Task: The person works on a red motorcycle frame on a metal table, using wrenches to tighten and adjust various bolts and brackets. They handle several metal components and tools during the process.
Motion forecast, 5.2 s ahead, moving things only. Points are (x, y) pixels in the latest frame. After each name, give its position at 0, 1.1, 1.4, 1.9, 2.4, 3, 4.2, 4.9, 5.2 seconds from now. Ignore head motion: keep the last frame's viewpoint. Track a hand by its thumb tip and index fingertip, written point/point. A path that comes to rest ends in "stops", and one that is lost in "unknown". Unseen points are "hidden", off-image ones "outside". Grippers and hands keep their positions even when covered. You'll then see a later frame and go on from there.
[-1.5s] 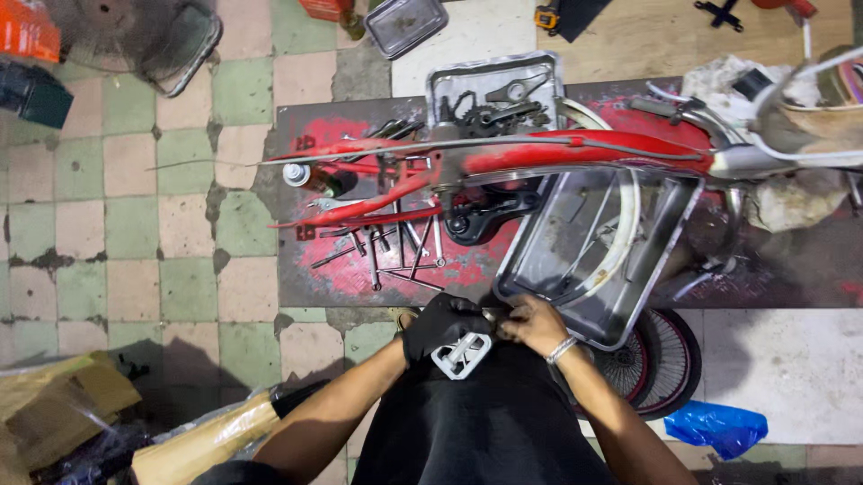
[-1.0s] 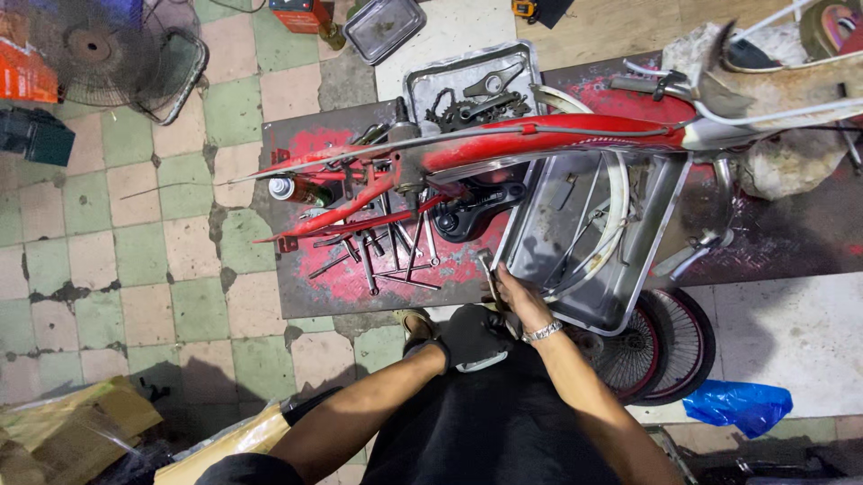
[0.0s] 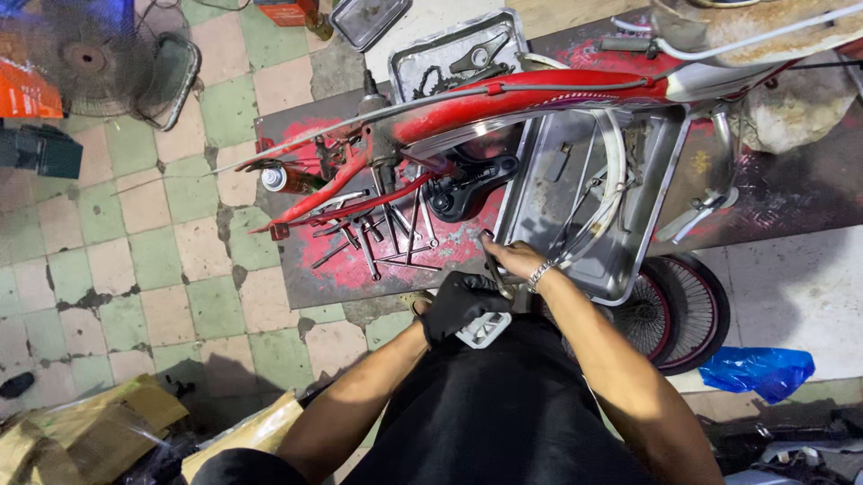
white bicycle pedal: (483, 327) (445, 325) (447, 336) (446, 322) (459, 338) (469, 352) (438, 311) hidden hidden
metal crank arm: (495, 269) (505, 302) (508, 303) (501, 312) (495, 305) (506, 293) (474, 303) (469, 285) (492, 277)
left hand: (503, 309)/(503, 299) (453, 314)/(470, 302) (442, 331)/(465, 308) (465, 290)/(455, 290) (483, 327)/(486, 315) (499, 334)/(500, 320) (450, 276)/(443, 275) (443, 263)/(437, 261) (491, 323)/(483, 315)
right hand: (485, 240)/(501, 266) (511, 322)/(510, 303) (510, 317)/(502, 291) (506, 309)/(491, 282) (493, 329)/(479, 307) (488, 272)/(490, 260) (485, 338)/(474, 300) (490, 308)/(486, 288) (485, 238)/(490, 233)

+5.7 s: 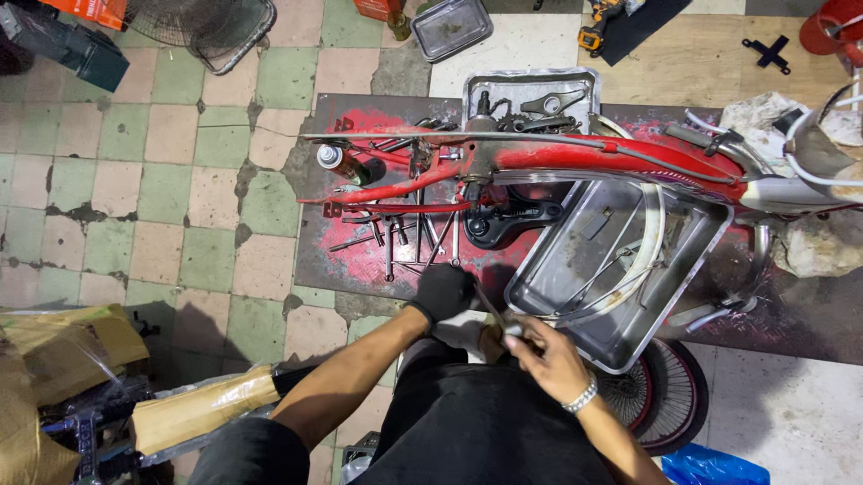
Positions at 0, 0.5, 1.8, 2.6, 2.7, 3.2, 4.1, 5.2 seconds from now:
metal crank arm: (495, 313) (516, 306) (518, 314) (519, 317) (524, 319) (546, 325) (532, 294) (437, 268)
left hand: (475, 290)/(469, 287) (487, 305)/(481, 300) (498, 367)/(508, 354) (501, 360)/(504, 347) (506, 358)/(512, 345) (503, 297)/(504, 290) (524, 280)/(522, 280) (359, 211)/(365, 219)
right hand: (510, 338)/(512, 318) (536, 303)/(535, 311) (520, 267)/(521, 272) (510, 283)/(521, 277) (528, 274)/(530, 276) (557, 330)/(553, 360) (521, 293)/(521, 304) (427, 259)/(434, 268)

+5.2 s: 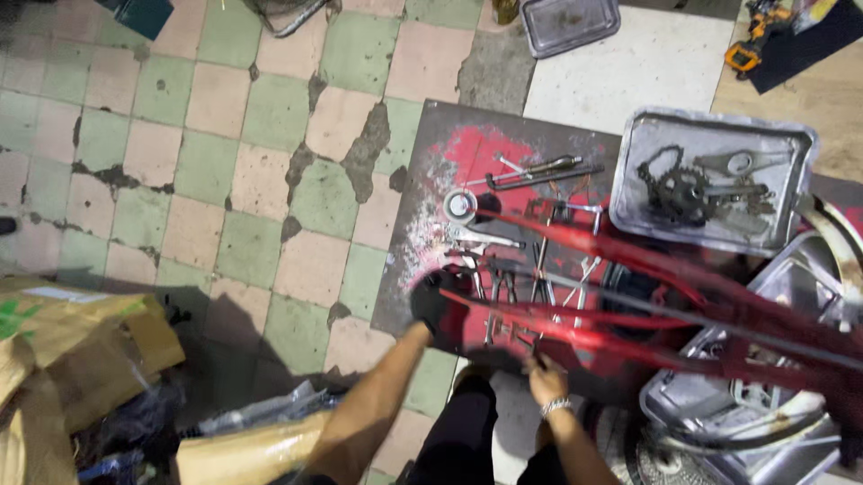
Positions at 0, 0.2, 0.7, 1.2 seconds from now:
bunch of long metal tools: (545, 174) (545, 174) (531, 180) (400, 224)
left hand: (448, 272)/(450, 279) (465, 198)/(461, 191) (501, 202)/(507, 189) (393, 242)/(393, 247)
right hand: (526, 346)/(527, 351) (514, 353)/(525, 358) (522, 364)/(529, 367) (501, 386)/(507, 375)

